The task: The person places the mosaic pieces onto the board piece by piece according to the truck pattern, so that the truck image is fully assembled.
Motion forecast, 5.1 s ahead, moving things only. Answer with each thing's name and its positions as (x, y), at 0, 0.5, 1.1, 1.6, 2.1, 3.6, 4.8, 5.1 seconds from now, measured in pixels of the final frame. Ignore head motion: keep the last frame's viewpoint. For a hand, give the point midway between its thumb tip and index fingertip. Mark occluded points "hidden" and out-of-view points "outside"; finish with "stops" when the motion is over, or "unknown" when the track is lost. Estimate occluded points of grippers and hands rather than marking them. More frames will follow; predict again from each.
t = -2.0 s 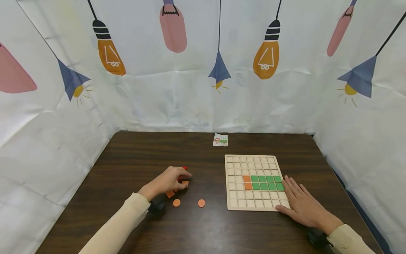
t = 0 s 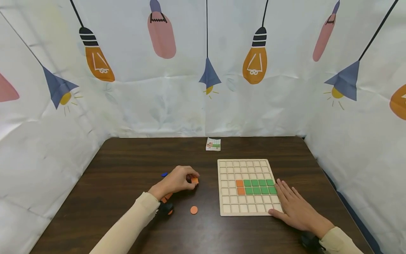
orange square tile: (195, 181) (205, 179) (220, 176) (229, 175) (235, 177) (239, 176) stops
left hand: (191, 183) (202, 181) (216, 178) (227, 176) (234, 179) (237, 176) (212, 173) (204, 172)

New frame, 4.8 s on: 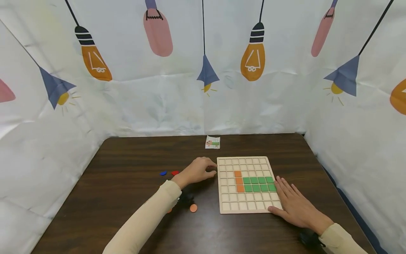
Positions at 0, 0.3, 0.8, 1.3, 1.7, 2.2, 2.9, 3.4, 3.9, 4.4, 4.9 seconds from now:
red quarter-circle tile: (175, 173) (175, 173) (175, 173) (175, 173) (175, 173) (176, 173) (178, 173) (185, 171) (197, 170) (211, 169) (222, 169)
left hand: (211, 171) (203, 170) (189, 167) (176, 171) (170, 175) (171, 175) (173, 175) (181, 173) (192, 171) (206, 171) (219, 172)

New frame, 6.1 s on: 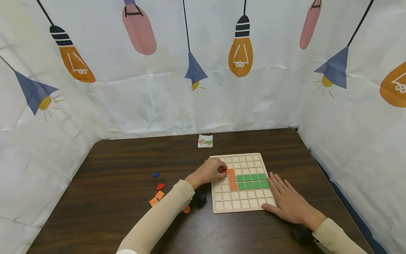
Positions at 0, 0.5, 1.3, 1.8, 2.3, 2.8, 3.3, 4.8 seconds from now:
left hand: (222, 174) (220, 173) (196, 170) (178, 171) (164, 178) (156, 186) stops

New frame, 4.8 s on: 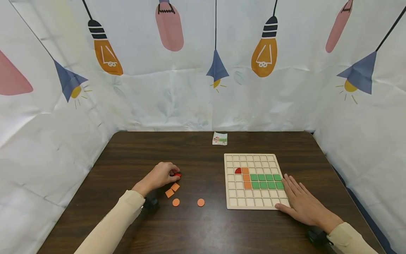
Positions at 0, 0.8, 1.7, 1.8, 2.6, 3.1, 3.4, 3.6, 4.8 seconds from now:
red quarter-circle tile: (178, 175) (178, 175) (179, 176) (180, 176) (185, 174) (191, 174) (195, 175) (198, 176) (223, 176)
left hand: (172, 177) (172, 175) (173, 176) (173, 176) (178, 177) (184, 177) (190, 178) (193, 179) (220, 178)

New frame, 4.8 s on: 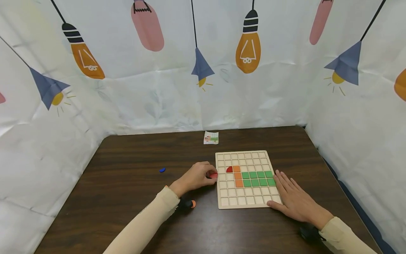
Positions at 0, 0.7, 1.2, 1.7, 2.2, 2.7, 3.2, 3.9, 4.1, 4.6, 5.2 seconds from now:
red quarter-circle tile: (214, 176) (220, 176) stops
left hand: (210, 179) (218, 179) (220, 179) (220, 178) (218, 178) (204, 174) (184, 168) (163, 166) (159, 168) (158, 171) (158, 171)

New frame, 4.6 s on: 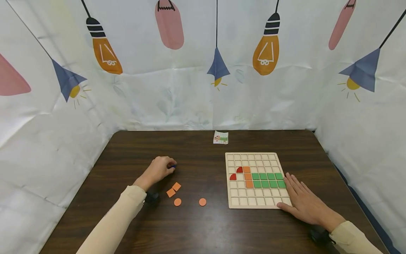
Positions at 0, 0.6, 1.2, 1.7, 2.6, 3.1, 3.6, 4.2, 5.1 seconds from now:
small blue tile: (173, 166) (174, 167) (175, 165) (180, 165) (199, 166) (208, 169) (217, 169) (229, 172) (240, 174)
left hand: (168, 168) (169, 168) (169, 167) (175, 166) (194, 168) (202, 170) (212, 171) (223, 173) (235, 176)

